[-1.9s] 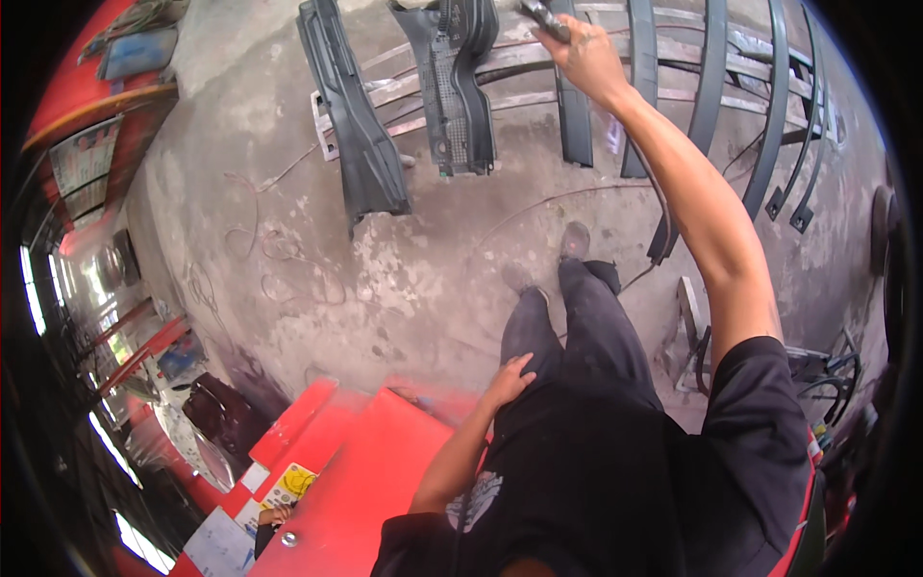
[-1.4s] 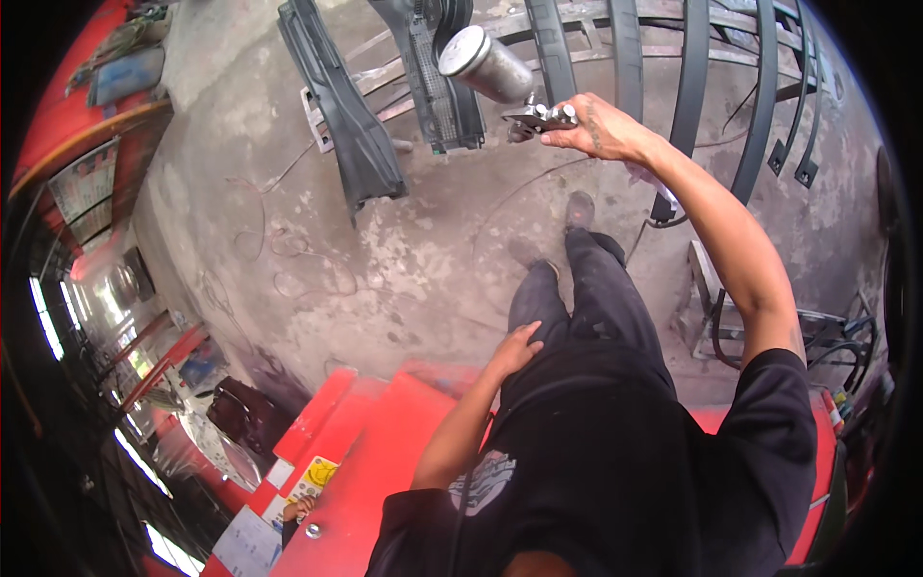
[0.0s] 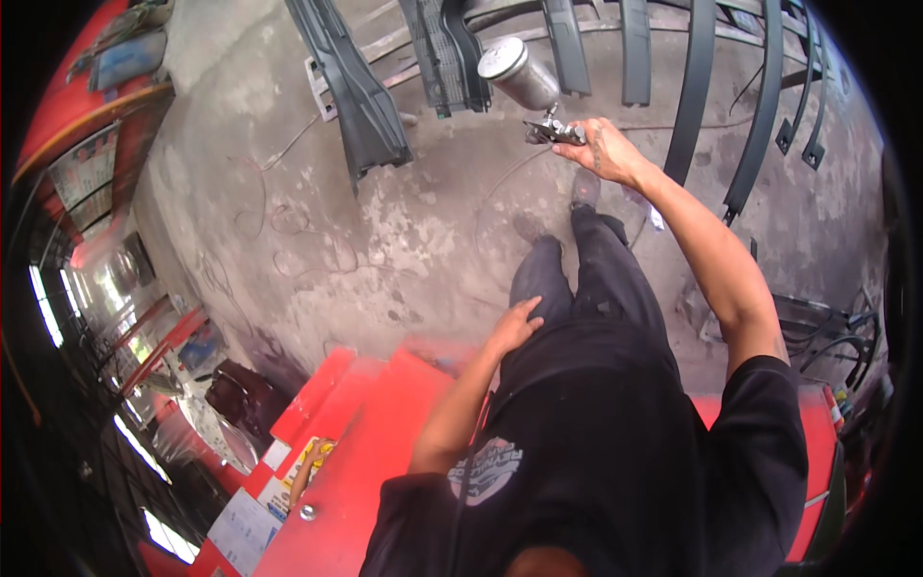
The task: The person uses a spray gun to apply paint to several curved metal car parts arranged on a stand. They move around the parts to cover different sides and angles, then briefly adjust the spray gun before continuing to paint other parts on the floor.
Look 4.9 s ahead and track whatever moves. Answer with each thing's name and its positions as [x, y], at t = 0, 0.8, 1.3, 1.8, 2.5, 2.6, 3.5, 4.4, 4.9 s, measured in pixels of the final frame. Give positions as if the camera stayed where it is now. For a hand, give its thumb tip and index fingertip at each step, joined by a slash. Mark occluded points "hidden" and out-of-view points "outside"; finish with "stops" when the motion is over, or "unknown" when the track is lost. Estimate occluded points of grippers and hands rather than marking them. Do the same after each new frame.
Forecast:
silver paint spray gun with cup and air hose: [542, 111] [530, 3] outside [407, 44] [422, 95] [414, 73] [368, 101] [342, 83] outside
left hand: [540, 320]/[538, 296] [541, 322]/[538, 298] [545, 321]/[543, 296] [554, 336]/[548, 311] [546, 328]/[541, 304] [538, 326]/[532, 303] [486, 324]/[485, 309] [278, 338]/[279, 305] [28, 301]/[30, 323]
right hand: [558, 149]/[567, 140] [535, 37]/[547, 37] outside [411, 61]/[421, 51] [446, 125]/[455, 112] [427, 95]/[436, 82] [375, 120]/[381, 110] [365, 101]/[364, 94] outside

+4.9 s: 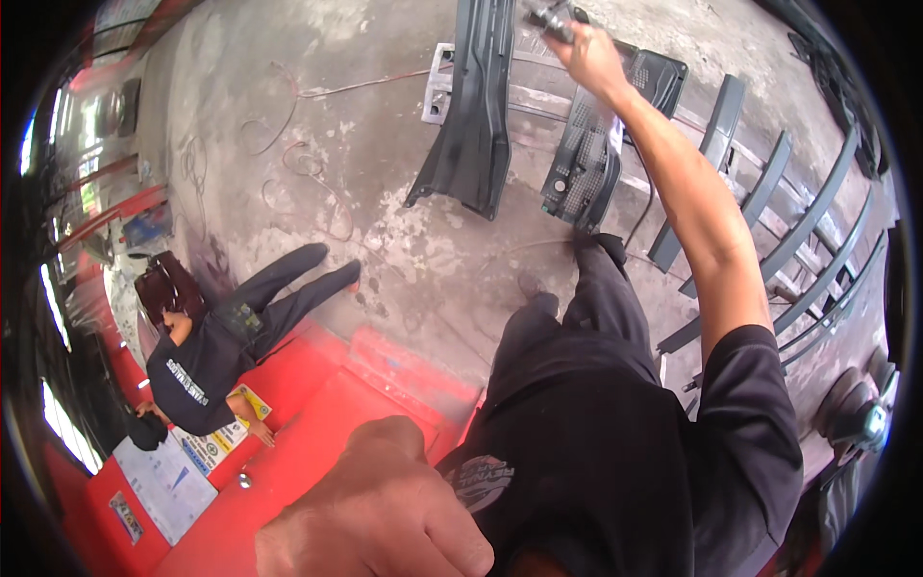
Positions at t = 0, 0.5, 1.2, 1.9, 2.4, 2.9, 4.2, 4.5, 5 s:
silver paint spray gun with cup and air hose: [549, 16] [535, 34] outside outside [576, 21] outside [572, 62] [582, 70] [549, 93]
left hand: outside outside [519, 290]/[523, 275] [504, 325]/[505, 319] [500, 318]/[502, 311] [495, 321]/[496, 314] [490, 318]/[492, 309] [488, 323]/[490, 313] [486, 325]/[488, 314]
right hand: [545, 38]/[556, 32] [546, 66]/[559, 62] outside outside [587, 53]/[586, 47] outside [575, 95]/[582, 93] [577, 106]/[585, 101] [557, 131]/[570, 126]

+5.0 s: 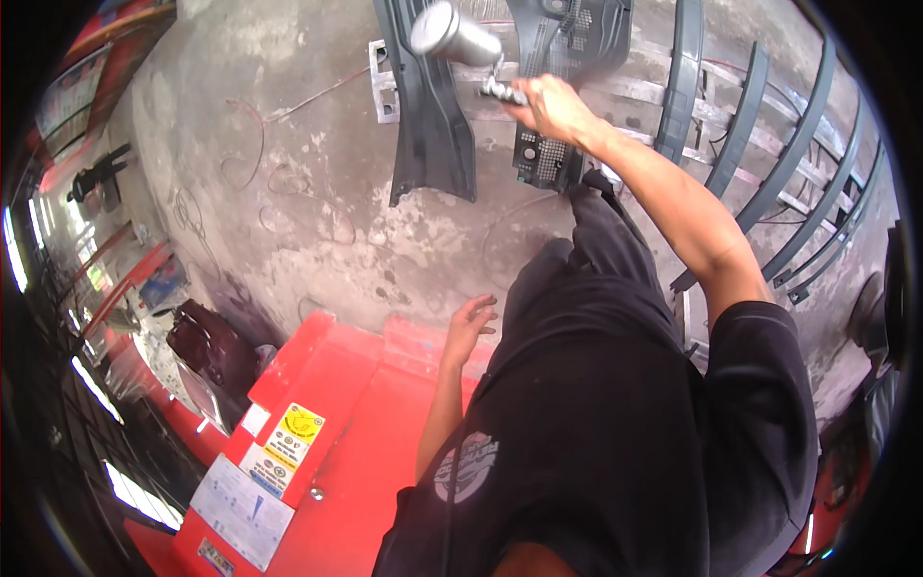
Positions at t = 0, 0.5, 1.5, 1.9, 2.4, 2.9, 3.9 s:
silver paint spray gun with cup and air hose: [487, 71] [496, 114] [481, 146] [490, 238] [415, 243] [452, 238] [409, 263]
left hand: [490, 308]/[491, 296] [492, 311]/[492, 298] [489, 325]/[490, 312] [444, 344]/[445, 331] [428, 360]/[429, 349] [392, 348]/[392, 341] [323, 299]/[327, 283]
right hand: [506, 109]/[519, 98] [520, 148]/[537, 129] [496, 186]/[502, 174] [503, 268]/[508, 254] [421, 266]/[428, 256] [442, 257]/[454, 252] [393, 273]/[405, 269]

